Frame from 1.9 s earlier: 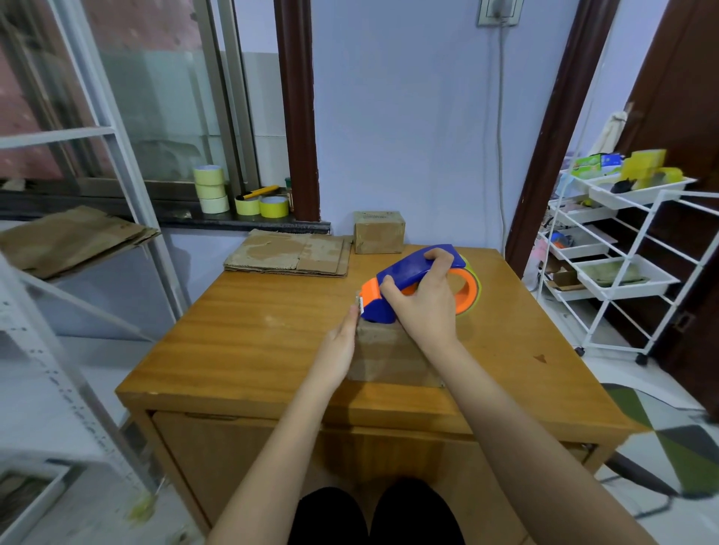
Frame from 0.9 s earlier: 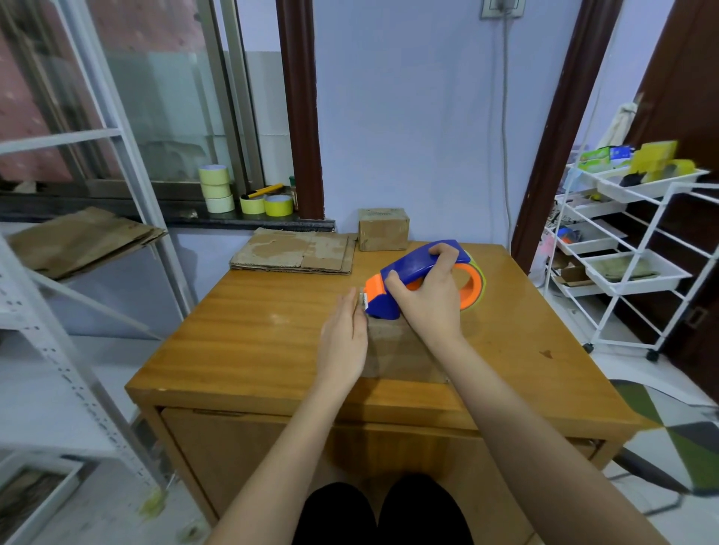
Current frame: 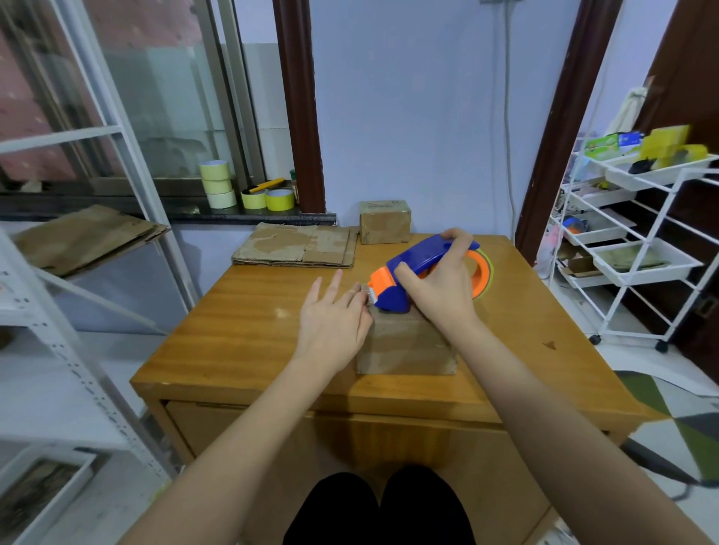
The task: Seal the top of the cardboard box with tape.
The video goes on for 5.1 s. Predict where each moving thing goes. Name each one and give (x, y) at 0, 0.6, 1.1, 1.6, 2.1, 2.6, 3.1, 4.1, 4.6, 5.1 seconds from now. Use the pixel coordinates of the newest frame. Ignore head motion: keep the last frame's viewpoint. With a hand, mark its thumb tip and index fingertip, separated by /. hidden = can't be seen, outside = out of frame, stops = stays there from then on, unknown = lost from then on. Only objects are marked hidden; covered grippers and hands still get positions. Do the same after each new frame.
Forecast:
blue and orange tape dispenser: (434, 271) (440, 270) (439, 269) (477, 258) (449, 245) (423, 250) (400, 250) (464, 251) (449, 244) (478, 270)
brown cardboard box: (406, 334) (410, 331) (410, 332) (419, 330) (419, 328) (390, 332) (368, 329) stops
left hand: (361, 307)/(352, 308) (375, 302)/(373, 280) (377, 305)/(373, 295) (372, 312)/(371, 307) (387, 313)/(381, 295) (387, 325)/(363, 316) (381, 318)/(352, 272) (398, 327)/(363, 277) (426, 324)/(401, 271) (431, 323)/(400, 273)
right hand: (399, 263)/(437, 232) (404, 259)/(449, 235) (391, 257)/(447, 229) (437, 255)/(482, 220) (403, 274)/(420, 225) (373, 272)/(395, 224) (352, 270)/(378, 220) (419, 270)/(446, 224) (402, 274)/(414, 219) (443, 265)/(483, 239)

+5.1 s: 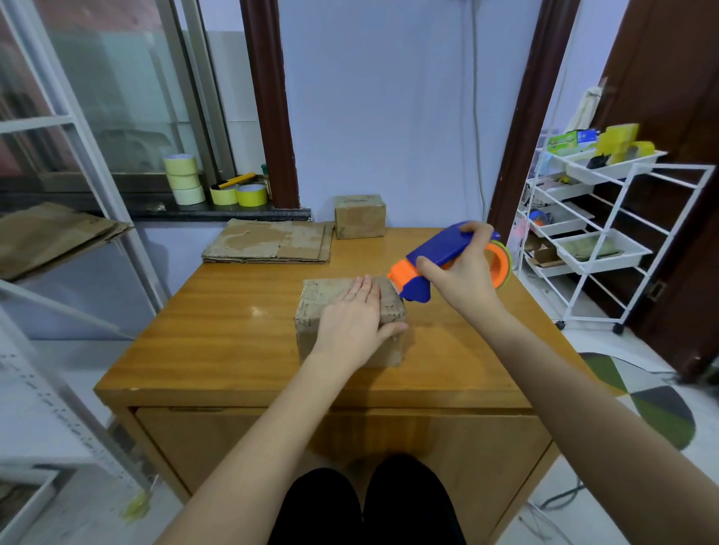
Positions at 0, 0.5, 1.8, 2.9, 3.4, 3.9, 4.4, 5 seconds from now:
blue and orange tape dispenser: (453, 261) (476, 262) (457, 273) (453, 275) (487, 298) (449, 268) (452, 283) (464, 263)
left hand: (409, 314)/(378, 266) (411, 315)/(383, 265) (413, 318)/(400, 280) (412, 313)/(406, 272) (414, 312)/(408, 271) (413, 312)/(407, 270) (412, 311)/(407, 270) (401, 326)/(396, 295)
right hand: (419, 257)/(457, 230) (452, 253)/(491, 231) (412, 282)/(436, 243) (410, 271)/(434, 242) (457, 285)/(490, 270) (406, 269)/(427, 238) (415, 275)/(435, 248) (441, 287)/(461, 224)

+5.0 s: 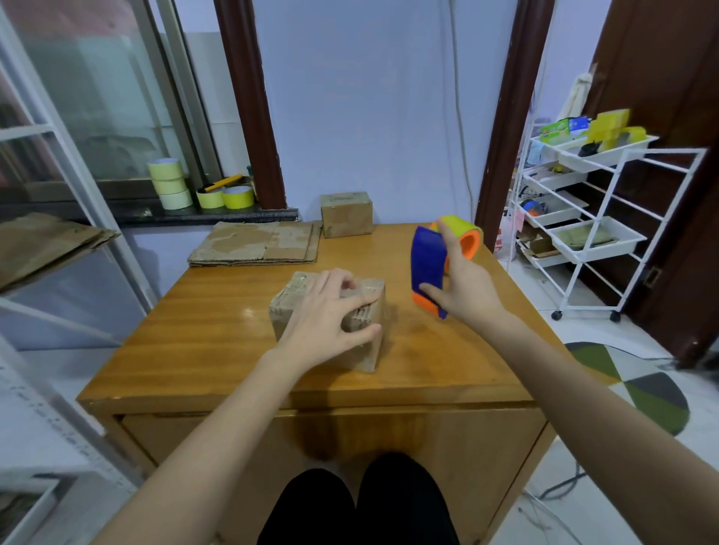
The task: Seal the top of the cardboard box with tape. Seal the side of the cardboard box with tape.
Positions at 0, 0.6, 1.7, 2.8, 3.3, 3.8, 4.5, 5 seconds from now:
blue and orange tape dispenser: (443, 258) (441, 293) (454, 315) stops
brown cardboard box: (329, 318) (331, 312) (337, 311) (336, 313) (330, 318) (344, 311) (351, 309) (354, 312)
left hand: (380, 324)/(376, 293) (316, 320)/(341, 303) (339, 313)/(346, 306) (317, 301)/(307, 314) (332, 320)/(313, 320) (327, 312)/(333, 321) (345, 311)/(343, 325) (348, 311)/(343, 329)
right hand: (423, 283)/(440, 219) (431, 328)/(423, 309) (364, 326)/(369, 329) (355, 326)/(350, 335) (361, 326)/(353, 342) (359, 328)/(354, 340) (374, 316)/(368, 333) (363, 308)/(362, 299)

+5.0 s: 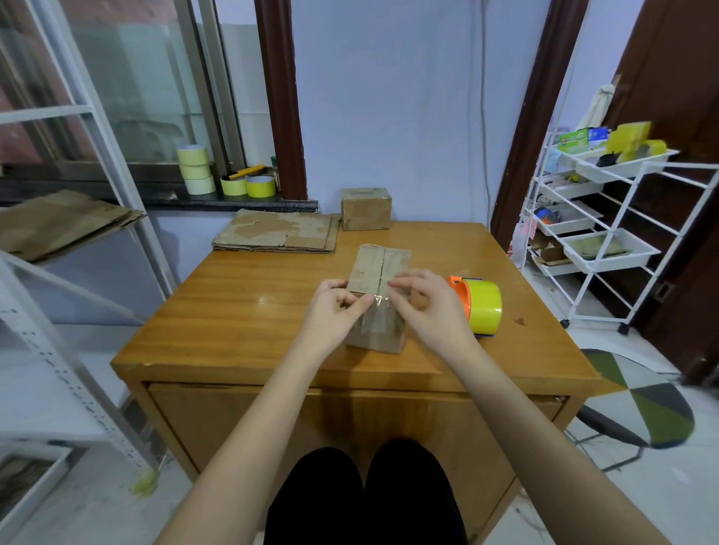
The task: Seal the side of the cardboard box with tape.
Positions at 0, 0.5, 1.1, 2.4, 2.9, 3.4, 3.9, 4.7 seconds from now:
left hand: (372, 296)/(365, 313) (371, 300)/(363, 313) (369, 300)/(359, 313) (373, 297)/(370, 283) (388, 295)/(367, 288) (390, 305)/(365, 290) (381, 331)/(365, 287) (366, 302)/(369, 285)
right hand: (387, 293)/(386, 285) (388, 299)/(387, 290) (389, 300)/(399, 296) (387, 304)/(399, 293) (395, 330)/(397, 289) (398, 326)/(396, 288) (385, 310)/(400, 291) (397, 304)/(400, 292)

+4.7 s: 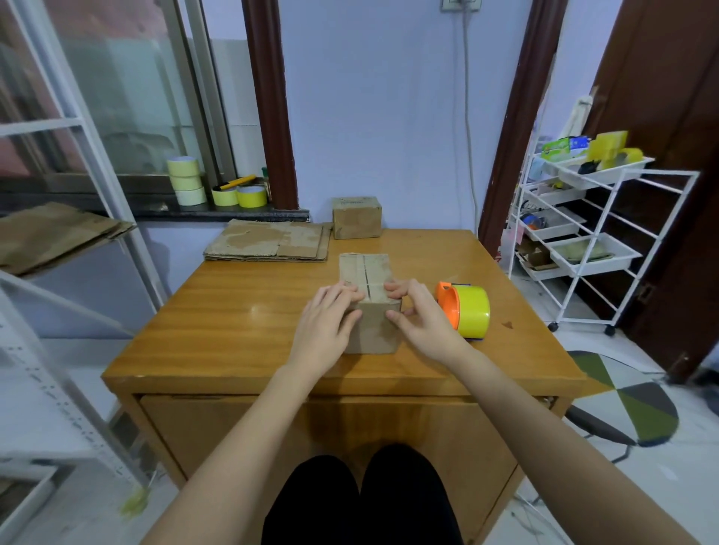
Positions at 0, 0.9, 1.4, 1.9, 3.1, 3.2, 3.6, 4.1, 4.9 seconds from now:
blue and orange tape dispenser: (464, 310) (464, 310) (464, 311) (471, 294) (487, 276) (490, 272) (470, 268) (469, 274) (455, 272)
left hand: (358, 309)/(360, 292) (385, 297)/(385, 275) (458, 342)/(443, 319) (464, 310)/(453, 307) (414, 225)/(417, 230) (401, 249)/(408, 250) (388, 274)/(407, 283) (393, 272)/(412, 285) (381, 273)/(392, 285)
right hand: (388, 311)/(391, 298) (483, 299)/(482, 286) (479, 341)/(482, 322) (486, 336)/(491, 305) (476, 277)/(501, 247) (483, 263)/(513, 241) (468, 259)/(499, 243) (467, 261)/(500, 247) (446, 265)/(490, 249)

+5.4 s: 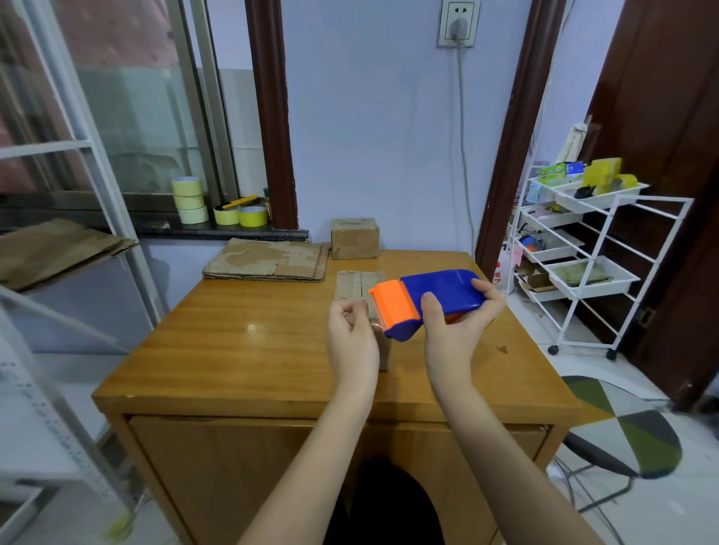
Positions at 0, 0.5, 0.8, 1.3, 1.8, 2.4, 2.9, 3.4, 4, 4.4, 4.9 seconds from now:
blue and orange tape dispenser: (431, 301) (435, 302) (432, 289) (472, 297) (460, 294) (454, 292) stops
left hand: (356, 294)/(365, 303) (363, 287)/(367, 304) (347, 271)/(350, 291) (324, 289)/(313, 305) (317, 289)/(311, 307) (321, 294)/(315, 311) (327, 302)/(325, 319) (329, 308)/(329, 330) (353, 316)/(334, 303) (359, 331)/(362, 286) (366, 325)/(373, 285)
right hand: (426, 296)/(469, 278) (408, 285)/(472, 273) (405, 277)/(467, 258) (442, 298)/(497, 270) (418, 301)/(460, 270) (415, 298)/(451, 264) (416, 300)/(450, 276) (413, 298)/(446, 275) stops

